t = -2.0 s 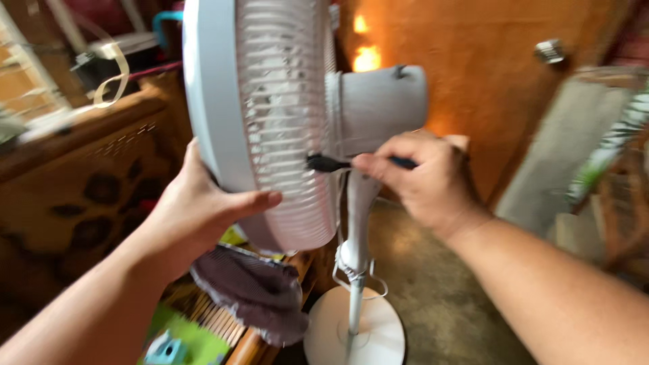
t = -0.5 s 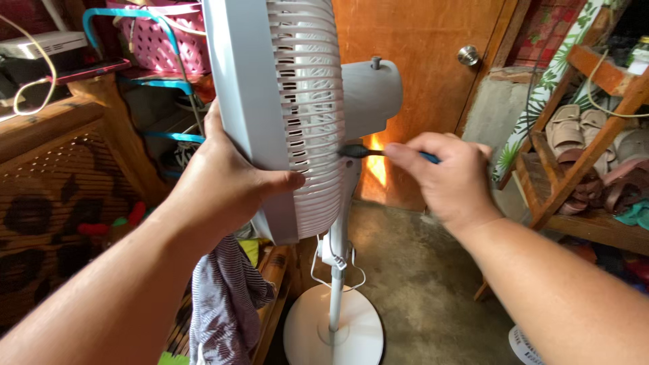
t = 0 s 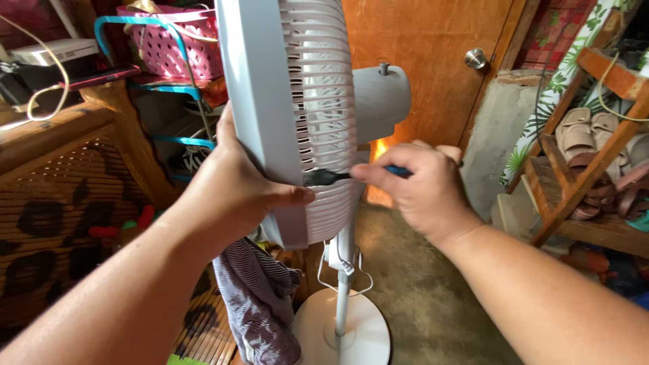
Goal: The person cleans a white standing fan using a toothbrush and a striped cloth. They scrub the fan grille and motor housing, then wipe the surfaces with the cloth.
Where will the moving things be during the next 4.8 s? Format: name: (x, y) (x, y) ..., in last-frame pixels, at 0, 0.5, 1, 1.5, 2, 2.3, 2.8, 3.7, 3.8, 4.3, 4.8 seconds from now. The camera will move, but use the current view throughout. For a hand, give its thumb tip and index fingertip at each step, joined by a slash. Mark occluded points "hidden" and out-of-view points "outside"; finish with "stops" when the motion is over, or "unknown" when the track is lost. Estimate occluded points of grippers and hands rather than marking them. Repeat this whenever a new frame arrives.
blue and black toothbrush: (373, 172) (415, 170) (373, 187) (403, 186) (405, 187) (413, 178) (404, 199) (382, 215) (405, 211) (390, 239) (362, 260)
purple striped cloth: (256, 302) (240, 303) (250, 306) stops
left hand: (310, 196)/(234, 90) (304, 203)/(235, 92) (302, 203)/(238, 94) (302, 199)/(239, 93) (303, 202)/(242, 93) (302, 197)/(248, 95) stops
right hand: (373, 173)/(388, 174) (383, 172)/(395, 176) (377, 185)/(393, 186) (381, 188)/(392, 189) (380, 189)/(394, 194) (383, 181)/(401, 185) (379, 201)/(395, 205) (370, 221)/(388, 220) (380, 215)/(397, 217) (362, 243)/(383, 245) (359, 253)/(366, 270)

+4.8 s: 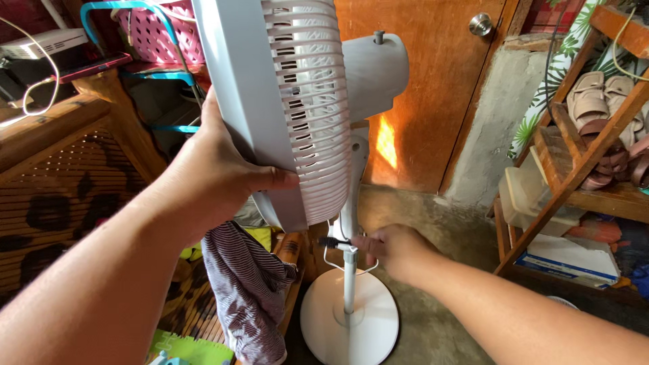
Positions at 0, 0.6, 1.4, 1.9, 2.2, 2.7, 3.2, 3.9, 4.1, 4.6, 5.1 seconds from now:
blue and black toothbrush: (363, 243) (369, 225) (357, 238) (348, 237) (344, 236) (381, 243) (375, 183) (373, 178) (345, 114) (341, 138) (413, 180)
purple striped cloth: (246, 290) (246, 292) (246, 289) (248, 288) (244, 290) (242, 286) (242, 276) (264, 283) (274, 288) (282, 289) (296, 333)
left hand: (291, 181)/(228, 80) (292, 180)/(232, 86) (288, 177)/(230, 82) (290, 179)/(232, 87) (290, 178)/(230, 83) (288, 179)/(233, 82) (285, 174)/(234, 88) (292, 185)/(239, 107) (297, 195)/(241, 120) (302, 198)/(256, 126) (308, 239)/(279, 249)
right hand: (360, 237)/(368, 253) (366, 233)/(366, 232) (360, 240)/(351, 244) (353, 244)/(343, 246) (358, 241)/(348, 242) (382, 236)/(373, 238) (369, 189)/(363, 199) (368, 167)/(356, 142) (359, 151)/(349, 117) (355, 163)/(342, 136) (397, 200)/(397, 201)

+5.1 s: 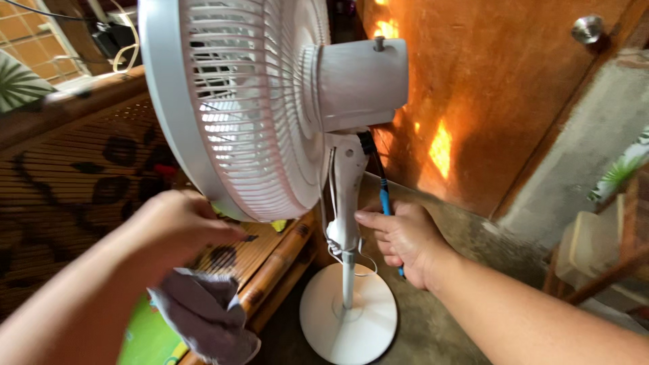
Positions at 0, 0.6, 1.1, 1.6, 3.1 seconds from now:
blue and black toothbrush: (384, 198) (429, 147) (464, 92) (414, 46) (422, 56)
purple striped cloth: (203, 314) (377, 234) (378, 184) (351, 129) (402, 148)
left hand: (243, 234)/(220, 235) (413, 124)/(375, 130) (354, 76)/(365, 81) (354, 57)/(347, 55) (373, 117)/(359, 94)
right hand: (359, 215)/(362, 216) (391, 165)/(386, 165) (431, 105)/(426, 108) (388, 24)/(400, 65) (405, 42)/(397, 75)

